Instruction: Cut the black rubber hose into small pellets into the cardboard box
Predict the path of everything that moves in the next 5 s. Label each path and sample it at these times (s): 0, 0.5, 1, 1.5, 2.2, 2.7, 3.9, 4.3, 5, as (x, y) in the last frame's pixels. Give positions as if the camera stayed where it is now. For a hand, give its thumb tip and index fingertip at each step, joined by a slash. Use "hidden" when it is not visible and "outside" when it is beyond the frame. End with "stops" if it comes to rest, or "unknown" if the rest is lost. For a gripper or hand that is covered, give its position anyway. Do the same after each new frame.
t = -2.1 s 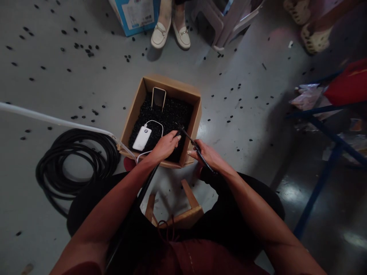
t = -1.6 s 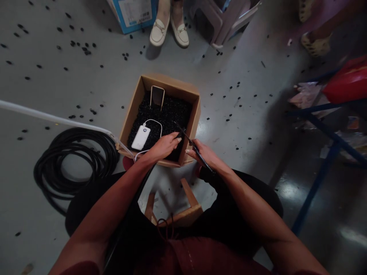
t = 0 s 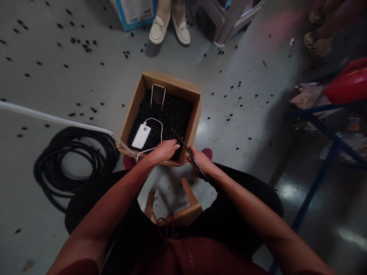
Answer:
large black scissors: (189, 151) (189, 152) (192, 150) (200, 136) (195, 143) (195, 143) (191, 150) (202, 138) (198, 138)
black rubber hose: (148, 176) (148, 176) (152, 171) (157, 171) (151, 172) (150, 173) (147, 176) (157, 173) (153, 173)
left hand: (178, 146)/(177, 151) (178, 145)/(176, 151) (178, 143)/(178, 146) (181, 137)/(183, 129) (179, 132)/(179, 138) (181, 136)/(181, 141) (176, 141)/(174, 147) (182, 142)/(184, 140) (179, 133)/(179, 127)
right hand: (189, 158)/(187, 154) (189, 156)/(188, 155) (191, 153)/(191, 150) (194, 142)/(196, 139) (186, 151)/(191, 142) (188, 151)/(191, 146) (192, 154)/(191, 153) (200, 144)/(198, 140) (190, 147)/(194, 139)

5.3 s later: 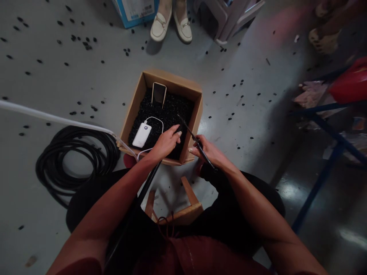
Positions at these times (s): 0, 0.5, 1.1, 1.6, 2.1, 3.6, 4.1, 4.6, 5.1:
large black scissors: (197, 141) (196, 143) (193, 147) (194, 149) (204, 136) (193, 148) (192, 150) (203, 137) (196, 143)
left hand: (180, 133)/(182, 126) (182, 136)/(185, 134) (180, 139)/(182, 141) (178, 142)/(178, 143) (181, 136)/(183, 131) (179, 139)/(179, 143) (178, 141)/(176, 146) (182, 135)/(184, 130) (180, 134)/(181, 138)
right hand: (189, 150)/(192, 141) (188, 151)/(191, 143) (193, 151)/(191, 150) (193, 151)/(193, 150) (197, 141)/(199, 137) (192, 151)/(191, 150) (193, 153)/(192, 151) (198, 141)/(199, 138) (189, 152)/(192, 142)

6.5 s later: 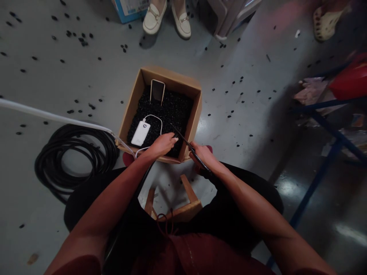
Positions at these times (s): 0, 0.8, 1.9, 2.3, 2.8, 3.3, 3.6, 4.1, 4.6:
large black scissors: (191, 147) (199, 137) (211, 123) (228, 116) (229, 111) (228, 110) (221, 108) (204, 115) (210, 116)
black rubber hose: (146, 173) (163, 170) (157, 170) (156, 168) (163, 166) (164, 167) (166, 166) (165, 165) (163, 165)
left hand: (177, 139)/(174, 144) (182, 137)/(184, 128) (192, 136)/(200, 130) (195, 126)/(198, 123) (204, 121)/(201, 123) (200, 126)/(198, 122) (198, 123)/(193, 118) (198, 116)/(191, 111) (184, 110)/(183, 111)
right hand: (191, 152)/(188, 151) (197, 143)/(195, 139) (202, 127)/(203, 124) (223, 112)/(219, 111) (222, 106)/(218, 105) (220, 105)/(219, 104) (220, 98)/(209, 105) (202, 109)/(194, 110) (206, 106)/(196, 108)

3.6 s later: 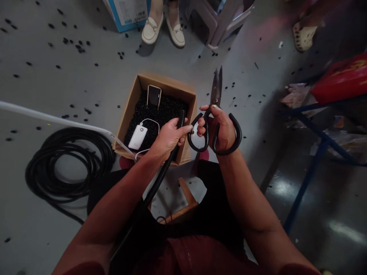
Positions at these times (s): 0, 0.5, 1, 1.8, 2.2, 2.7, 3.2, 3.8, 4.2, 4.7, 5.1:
large black scissors: (214, 112) (199, 119) (205, 119) (193, 124) (191, 125) (189, 126) (182, 131) (183, 135) (183, 138) (185, 141) (188, 135)
black rubber hose: (165, 168) (163, 167) (161, 167) (147, 163) (143, 163) (142, 165) (140, 172) (140, 176) (139, 178) (140, 178) (143, 169)
left hand: (194, 126)/(189, 121) (194, 120)/(187, 115) (180, 114)/(180, 115) (173, 111)/(177, 102) (174, 110)/(177, 107) (176, 115)/(180, 117) (171, 120)/(173, 122) (170, 124)/(170, 128) (170, 128)/(168, 133) (170, 132)/(168, 136) (175, 130)/(178, 130)
right hand: (212, 103)/(203, 110) (197, 113)/(189, 114) (200, 111)/(192, 112) (181, 132)/(185, 116) (179, 134)/(182, 120) (179, 135)/(181, 123) (181, 141)/(179, 136) (183, 143)/(181, 140) (184, 145)/(181, 142) (186, 148)/(183, 147) (187, 144)/(186, 142)

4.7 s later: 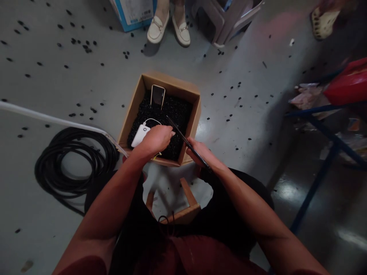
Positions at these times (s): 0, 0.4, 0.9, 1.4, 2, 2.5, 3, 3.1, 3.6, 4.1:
large black scissors: (187, 142) (190, 137) (207, 126) (212, 124) (194, 134) (194, 135) (189, 139) (189, 140) (188, 143) (189, 144)
black rubber hose: (141, 178) (145, 170) (170, 173) (191, 137) (143, 170) (144, 172) (142, 178) stops
left hand: (173, 133)/(170, 137) (177, 132)/(180, 131) (199, 148)/(200, 135) (191, 139)/(194, 137) (175, 116)/(180, 113) (179, 123)/(185, 122) (175, 129)/(175, 127) (174, 130)/(173, 128) (172, 135)/(170, 135) (172, 135)/(169, 136)
right hand: (188, 150)/(185, 148) (189, 145)/(188, 143) (197, 134)/(200, 129) (201, 129)/(205, 124) (184, 143)/(187, 136) (186, 142)/(187, 136) (187, 148)/(186, 145) (186, 149)/(185, 146) (187, 149)/(186, 149) (188, 150)/(187, 149)

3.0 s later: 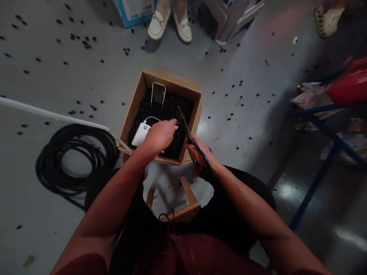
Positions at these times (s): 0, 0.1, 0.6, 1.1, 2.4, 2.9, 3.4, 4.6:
large black scissors: (190, 137) (190, 138) (189, 141) (189, 143) (197, 130) (197, 131) (193, 136) hidden
black rubber hose: (142, 176) (142, 177) (142, 179) (141, 179) (148, 163) (147, 165) (146, 167) (152, 169)
left hand: (176, 127)/(176, 125) (175, 128)/(174, 127) (173, 133)/(171, 133) (173, 133)/(170, 134) (180, 117)/(183, 109) (182, 123)/(187, 119) (180, 125)/(182, 131) (183, 134)/(191, 132)
right hand: (188, 146)/(187, 144) (187, 147)/(186, 145) (188, 148)/(187, 147) (189, 148)/(188, 148) (188, 140)/(189, 132) (189, 140)/(190, 134) (192, 145)/(189, 141) unknown

